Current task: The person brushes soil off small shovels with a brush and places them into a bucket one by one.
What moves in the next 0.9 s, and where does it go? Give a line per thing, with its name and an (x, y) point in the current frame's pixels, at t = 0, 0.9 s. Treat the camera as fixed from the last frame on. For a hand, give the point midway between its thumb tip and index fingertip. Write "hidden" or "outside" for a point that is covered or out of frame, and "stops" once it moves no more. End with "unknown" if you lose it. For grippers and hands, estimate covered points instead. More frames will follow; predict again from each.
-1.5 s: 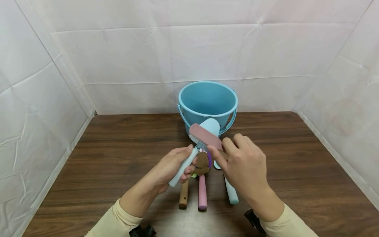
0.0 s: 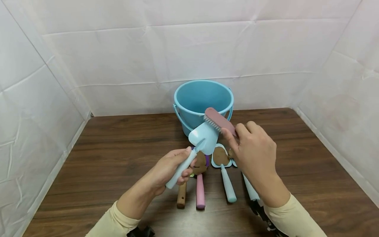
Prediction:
pink scrub brush: (220, 122) (227, 117)
right hand: (230, 136) (238, 131)

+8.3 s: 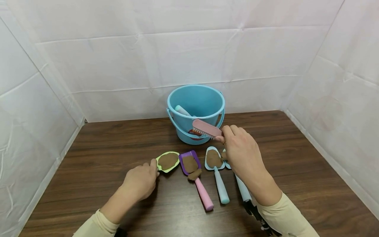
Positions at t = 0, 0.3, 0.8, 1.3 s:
pink scrub brush: (208, 128) (208, 128) (197, 138) (189, 148)
green shovel with wooden handle: (161, 166) (161, 164) (168, 152) (181, 144)
left hand: (159, 170) (158, 167) (165, 157) (175, 156)
right hand: (222, 138) (222, 138) (213, 146) (206, 151)

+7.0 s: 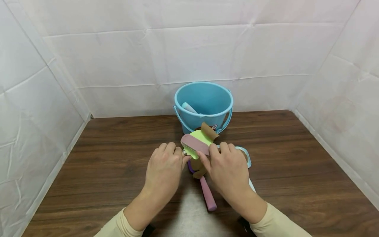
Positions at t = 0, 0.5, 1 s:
pink scrub brush: (197, 145) (221, 126) (197, 143)
right hand: (209, 155) (229, 138) (211, 153)

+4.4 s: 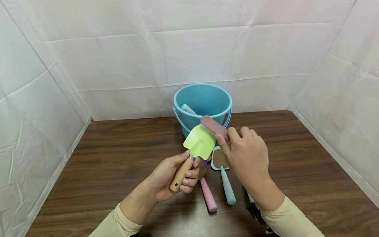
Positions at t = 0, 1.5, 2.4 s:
pink scrub brush: (215, 127) (198, 143) (222, 125)
right hand: (225, 139) (213, 153) (232, 136)

